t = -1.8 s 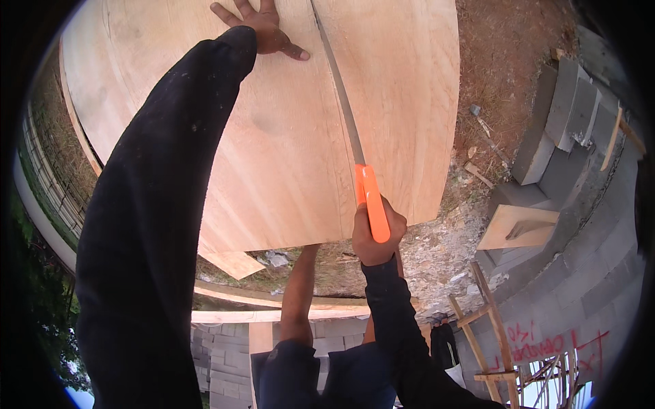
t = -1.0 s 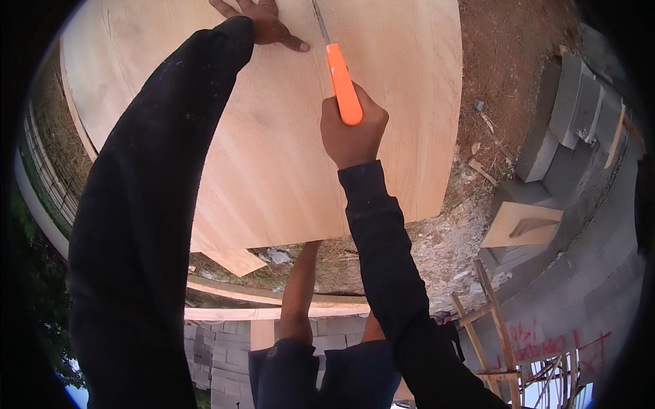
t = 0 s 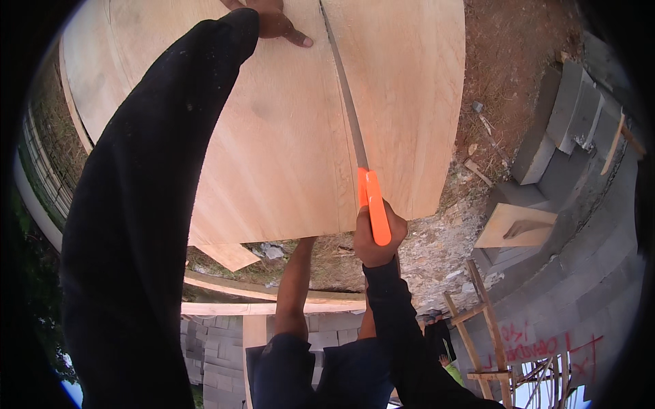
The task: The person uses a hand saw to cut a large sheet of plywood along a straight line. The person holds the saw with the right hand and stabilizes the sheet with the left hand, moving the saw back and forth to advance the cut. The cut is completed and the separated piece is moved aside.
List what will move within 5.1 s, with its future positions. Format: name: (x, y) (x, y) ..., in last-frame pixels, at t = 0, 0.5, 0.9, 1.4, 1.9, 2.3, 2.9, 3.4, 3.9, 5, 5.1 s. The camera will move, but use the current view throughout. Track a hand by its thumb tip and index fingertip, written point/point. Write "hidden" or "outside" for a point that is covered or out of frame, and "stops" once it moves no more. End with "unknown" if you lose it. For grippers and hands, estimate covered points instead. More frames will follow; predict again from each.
hand saw with orange handle and blue blade: (364, 169) (348, 39) (346, 38) (348, 51) (348, 51) (348, 51) (338, 46) (348, 47) (356, 45) (352, 56) (351, 111)
left hand: (308, 45)/outside (307, 45)/outside (302, 32)/outside (300, 39)/outside (265, 22)/(260, 5) (298, 24)/outside (298, 23)/outside (300, 22)/outside (303, 25)/outside (314, 24)/outside (303, 23)/outside
right hand: (367, 195)/(368, 177) (346, 70)/(348, 76) (330, 82)/(342, 49) (377, 150)/(400, 122) (363, 135)/(376, 119) (364, 133)/(376, 118) (319, 75)/(357, 39) (328, 64)/(337, 35) (342, 61)/(346, 52) (347, 75)/(348, 75) (349, 131)/(350, 119)

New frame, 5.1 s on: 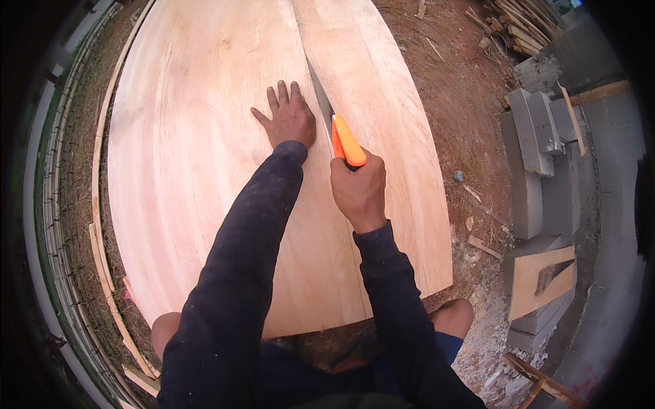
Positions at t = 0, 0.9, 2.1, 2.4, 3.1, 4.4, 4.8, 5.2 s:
hand saw with orange handle and blue blade: (339, 125) (346, 128) (338, 84) (375, 228) (361, 177) (343, 128) (376, 243) (334, 103)
left hand: (301, 101)/(291, 83) (305, 99)/(296, 81) (319, 102)/(310, 85) (311, 100)/(302, 85) stops
right hand: (341, 161)/(342, 155) (340, 159)/(340, 154) (340, 108)/(344, 117) (389, 284)/(387, 291) (372, 218)/(372, 231) (353, 165)/(355, 175) (387, 298)/(384, 289) (335, 128)/(341, 141)

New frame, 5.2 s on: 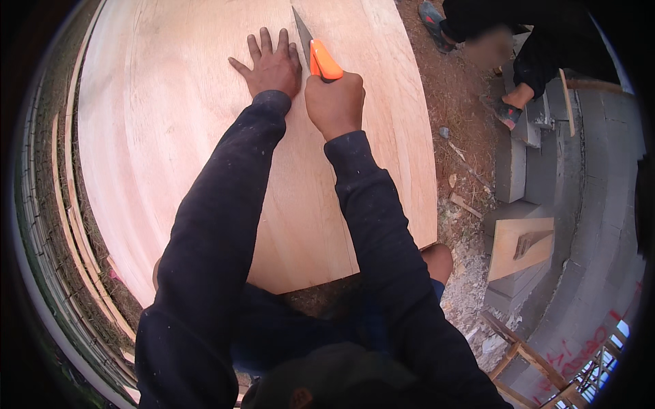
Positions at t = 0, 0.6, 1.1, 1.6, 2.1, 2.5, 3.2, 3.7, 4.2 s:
hand saw with orange handle and blue blade: (318, 51) (322, 55) (325, 49) (337, 129) (354, 240) (330, 144) (355, 223) (330, 133) (322, 77)
left hand: (290, 48)/(281, 31) (298, 49)/(289, 31) (294, 43)/(283, 25) (283, 50)/(274, 32) (288, 50)/(278, 31) (286, 48)/(276, 30) (282, 50)/(272, 30) (277, 50)/(268, 32) (290, 49)/(281, 31)
right hand: (317, 78)/(323, 92) (322, 80)/(327, 92) (327, 74)/(333, 88) (343, 176)/(342, 177) (362, 276)/(362, 254) (330, 177)/(330, 170) (361, 260)/(359, 237) (332, 173)/(334, 179) (316, 102)/(320, 113)

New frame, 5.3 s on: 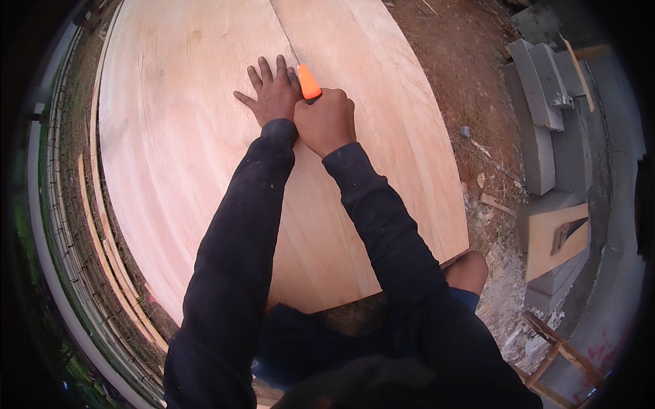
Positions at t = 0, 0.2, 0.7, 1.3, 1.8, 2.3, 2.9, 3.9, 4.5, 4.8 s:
hand saw with orange handle and blue blade: (306, 78) (345, 189) (312, 112) (318, 120) (317, 107) (321, 92) (323, 103) (357, 182) (366, 210) (363, 205)
left hand: (288, 74)/(277, 59) (268, 80)/(257, 66) (278, 76)/(268, 63) unknown
right hand: (311, 103)/(318, 112) (355, 233)/(351, 217) (316, 142)/(325, 151) (323, 152)/(334, 162) (321, 139)/(329, 150) (325, 120)/(331, 131) (326, 130)/(337, 142) (372, 226)/(371, 232) (396, 275)/(392, 259) (392, 268)/(388, 255)

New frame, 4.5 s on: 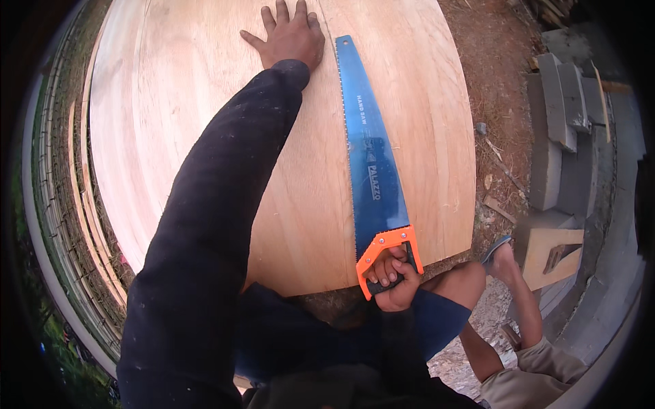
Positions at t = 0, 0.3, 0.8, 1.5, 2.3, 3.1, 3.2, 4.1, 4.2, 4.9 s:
hand saw with orange handle and blue blade: (377, 184) (374, 177) (390, 224) (363, 50) (360, 85) (397, 248) (374, 175) (368, 140) (392, 247) (394, 237)
left hand: (314, 22)/(292, 1) (312, 15)/(296, 1) (310, 17)/outside (314, 23)/(304, 7) (309, 20)/(300, 4) unknown
right hand: (397, 264)/(396, 246) (393, 255)/(392, 240) (394, 295)/(399, 275) (359, 82)/(364, 87) (362, 131)/(365, 129) (395, 291)/(394, 272) (380, 223)/(380, 207) (372, 186)/(372, 182) (394, 277)/(393, 264) (388, 274)/(390, 251)

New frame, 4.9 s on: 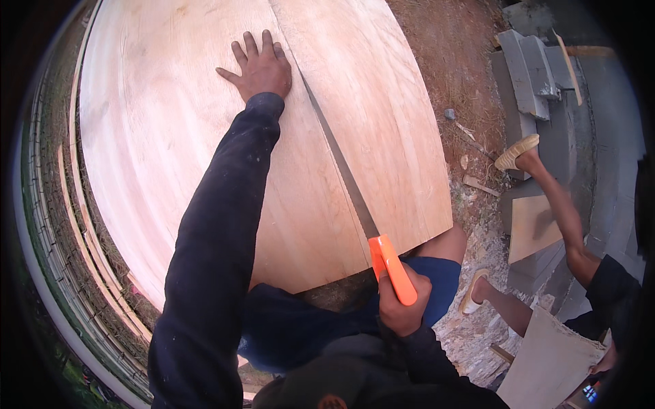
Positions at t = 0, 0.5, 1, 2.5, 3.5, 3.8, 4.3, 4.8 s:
hand saw with orange handle and blue blade: (372, 230) (378, 256) (365, 242) (468, 235) (460, 217) stops
large plywood sheet: (249, 97) (249, 97) (249, 97) (249, 97) (215, 125) (134, 134) (132, 132) (126, 145)
left hand: (273, 48)/(262, 32) (269, 49)/(257, 33) (268, 50)/(257, 32) (269, 46)/(258, 30) (239, 19)/(230, 28) (241, 8)/(229, 22) (237, 7)/(225, 23) (233, 4)/(220, 21)
right hand: (375, 262)/(373, 242) (380, 279)/(378, 263) (369, 263)/(368, 246) (449, 292)/(455, 284) (384, 290)/(386, 270) (387, 302)/(402, 276) (393, 296)/(405, 274) (402, 294)/(407, 277)

